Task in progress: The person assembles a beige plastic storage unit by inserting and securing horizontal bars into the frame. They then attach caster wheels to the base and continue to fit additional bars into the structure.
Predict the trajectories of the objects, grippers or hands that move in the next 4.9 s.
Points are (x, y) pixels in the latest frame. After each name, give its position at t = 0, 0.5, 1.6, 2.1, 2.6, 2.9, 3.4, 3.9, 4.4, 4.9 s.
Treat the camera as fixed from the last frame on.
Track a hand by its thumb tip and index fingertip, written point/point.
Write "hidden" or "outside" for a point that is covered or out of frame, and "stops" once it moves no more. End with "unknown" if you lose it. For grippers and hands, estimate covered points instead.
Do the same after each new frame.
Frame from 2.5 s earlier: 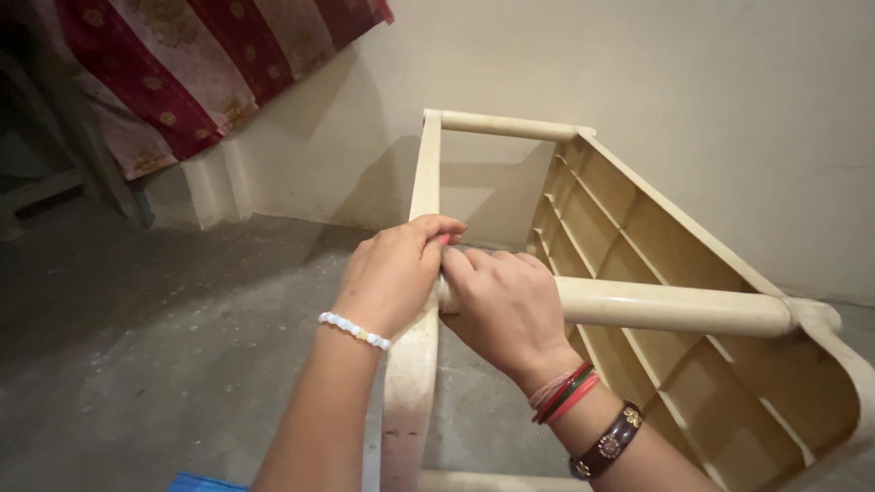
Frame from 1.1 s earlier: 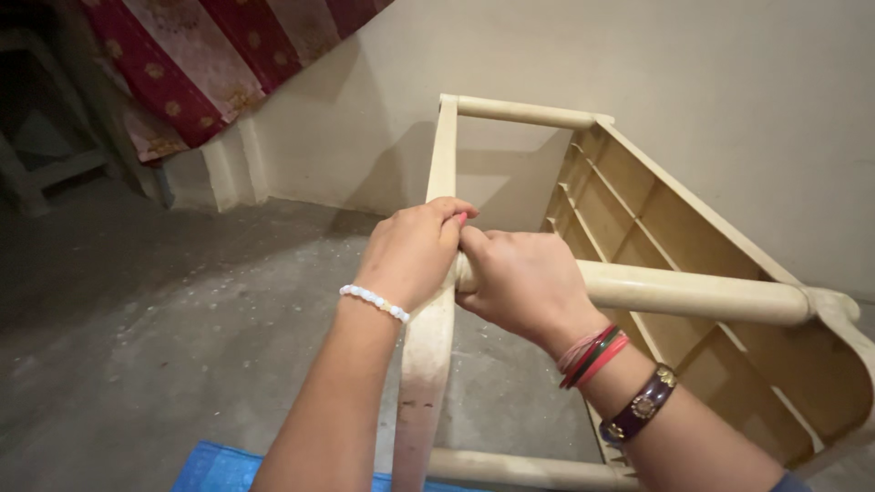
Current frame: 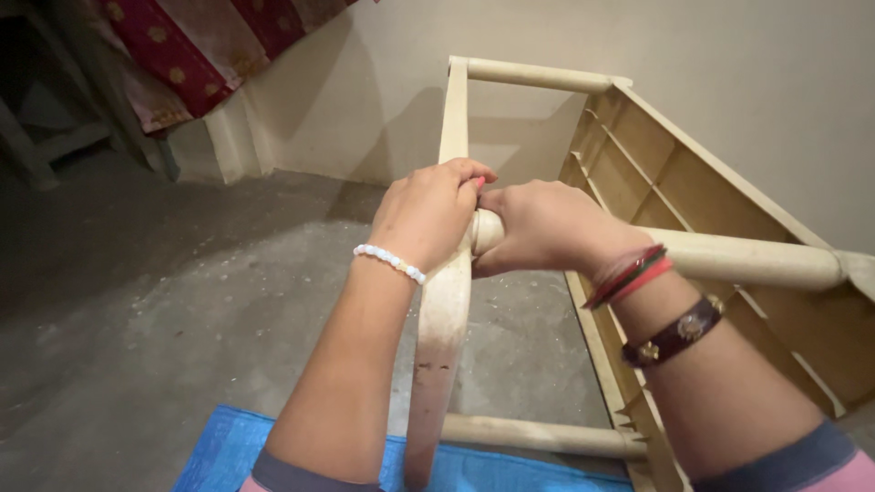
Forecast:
right hand: (476, 269)/(482, 229) (484, 247)/(482, 208) (472, 269)/(480, 230) (485, 252)/(478, 205) (480, 239)/(479, 207) (474, 245)/(484, 212) (474, 267)/(472, 223) (477, 256)/(478, 214) (486, 231)/(480, 204) (485, 264)/(491, 231)

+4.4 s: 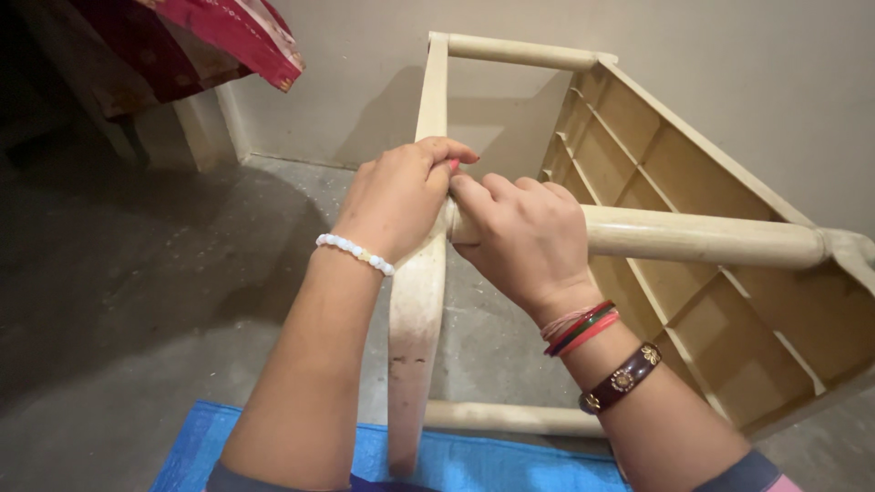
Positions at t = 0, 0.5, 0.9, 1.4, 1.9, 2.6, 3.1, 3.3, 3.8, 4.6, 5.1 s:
left hand: (448, 162)/(466, 159) (456, 170)/(468, 167) (453, 164)/(470, 161) (446, 165)/(466, 162) (452, 164)/(466, 163) (451, 162)/(464, 163) (448, 161)/(462, 160) (449, 161)/(463, 161) (449, 163)/(464, 161) (443, 164)/(459, 159) (449, 169)/(448, 174)
right hand: (465, 219)/(458, 191) (465, 253)/(470, 219) (450, 244)/(464, 215) (460, 233)/(461, 206) (459, 233)/(457, 191) (459, 230)/(460, 189) (452, 215)/(459, 186) (449, 227)/(457, 188) (458, 251)/(464, 215) (452, 217)/(454, 191) (478, 258)/(471, 194)

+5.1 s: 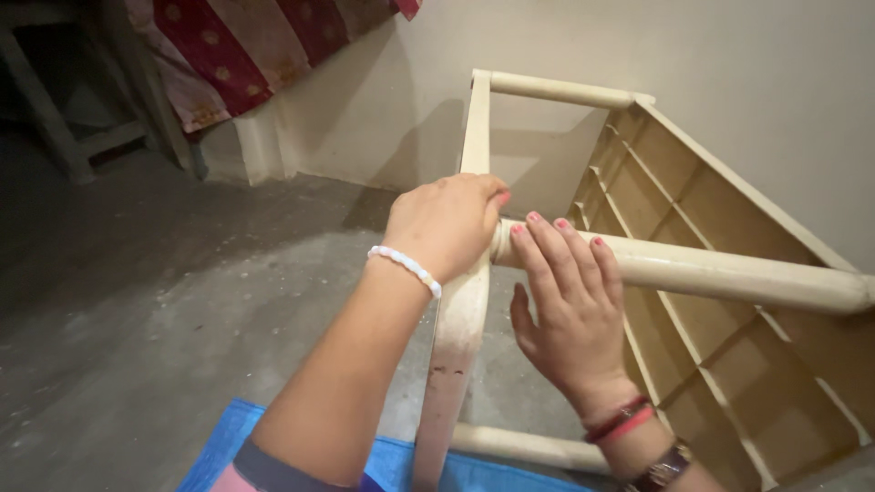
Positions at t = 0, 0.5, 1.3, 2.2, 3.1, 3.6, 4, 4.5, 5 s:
beige plastic tube bar: (675, 268) (650, 261) (664, 265) (655, 260) (660, 270) stops
left hand: (501, 200)/(498, 203) (579, 265)/(580, 233) (588, 251)/(612, 209) (469, 198)/(460, 191) (469, 197)/(468, 186) stops
right hand: (521, 285)/(521, 224) (576, 287)/(596, 252) (598, 251)/(615, 233) (467, 262)/(484, 235) (487, 240)/(491, 229) (487, 282)/(508, 266) (473, 270)/(496, 249) (495, 251)/(494, 235) (484, 248)/(495, 237)

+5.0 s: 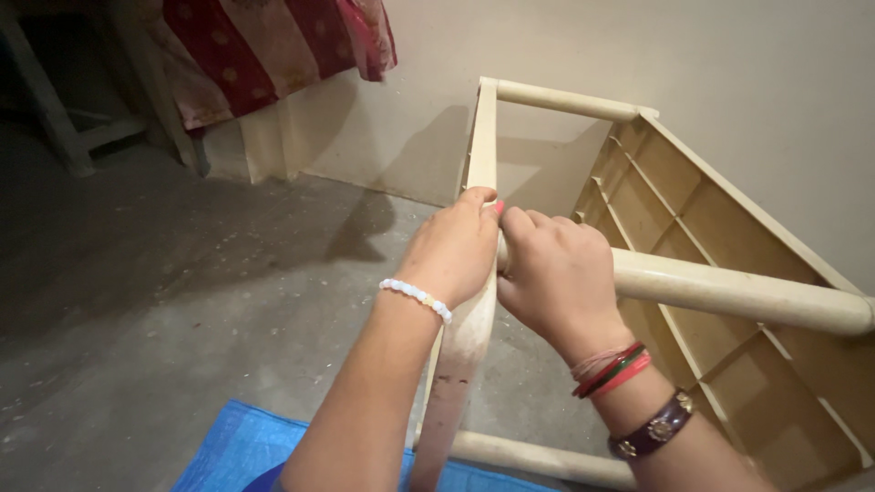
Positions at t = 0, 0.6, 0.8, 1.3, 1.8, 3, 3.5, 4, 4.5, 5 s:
right hand: (503, 253)/(515, 242) (495, 278)/(512, 257) (490, 264)/(508, 245) (505, 243)/(512, 238) (496, 280)/(506, 248) (501, 251)/(507, 234) (504, 281)/(505, 246) (511, 278)/(505, 229) (507, 258)/(509, 229) (500, 269)/(516, 230)

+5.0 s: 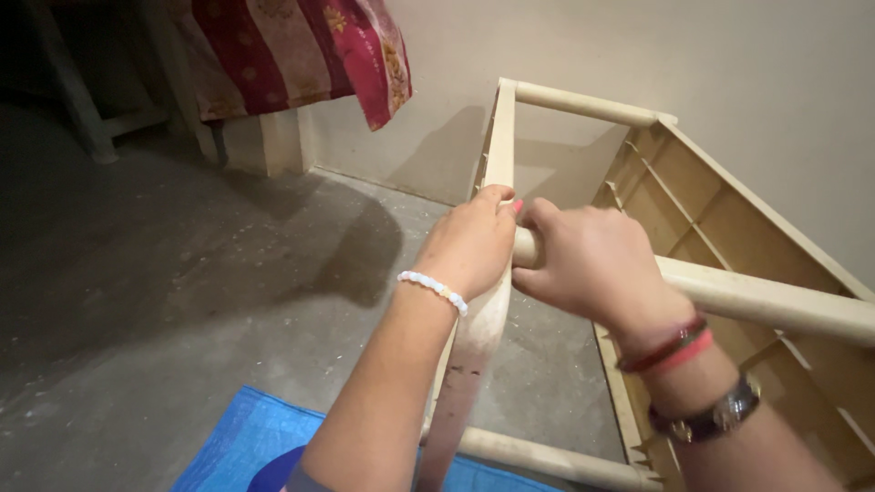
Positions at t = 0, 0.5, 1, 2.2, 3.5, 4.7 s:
beige plastic tube bar: (708, 287) (712, 288) (717, 284) (743, 276) (631, 241) (652, 240)
left hand: (507, 206)/(505, 193) (513, 204)/(510, 193) (510, 205)/(510, 194) (528, 207)/(521, 193) (785, 320)/(794, 275) (792, 311)/(795, 290)
right hand: (516, 266)/(532, 229) (522, 267)/(526, 238) (528, 282)/(538, 229) (566, 270)/(582, 195) (824, 324)/(831, 275) (851, 327)/(855, 281)

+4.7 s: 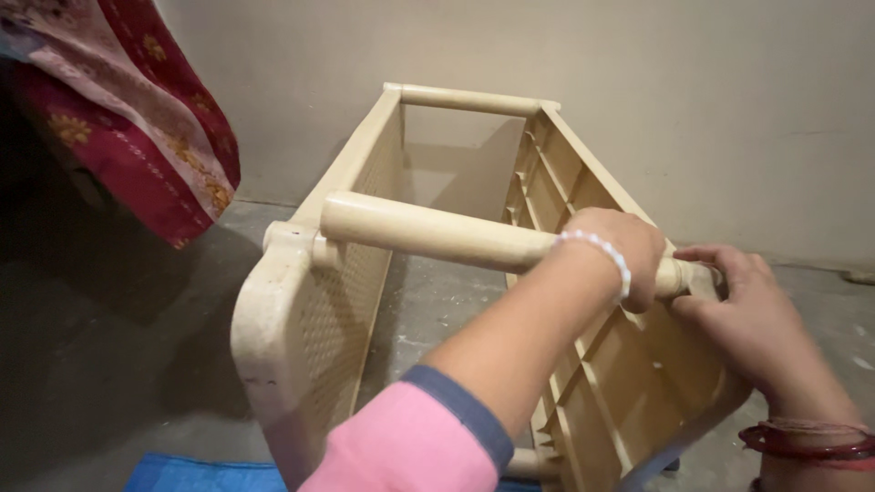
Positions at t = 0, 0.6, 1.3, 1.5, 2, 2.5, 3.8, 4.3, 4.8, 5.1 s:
left hand: (625, 299)/(630, 277) (646, 273)/(652, 263) (621, 306)/(626, 289) (637, 283)/(641, 266) (634, 326)/(685, 272) (637, 314)/(596, 263) (605, 230)/(600, 237) (642, 248)/(621, 242) (641, 239)/(632, 248) (670, 365)/(656, 308)
right hand: (683, 306)/(687, 258) (687, 302)/(693, 255) (685, 298)/(688, 254) stops

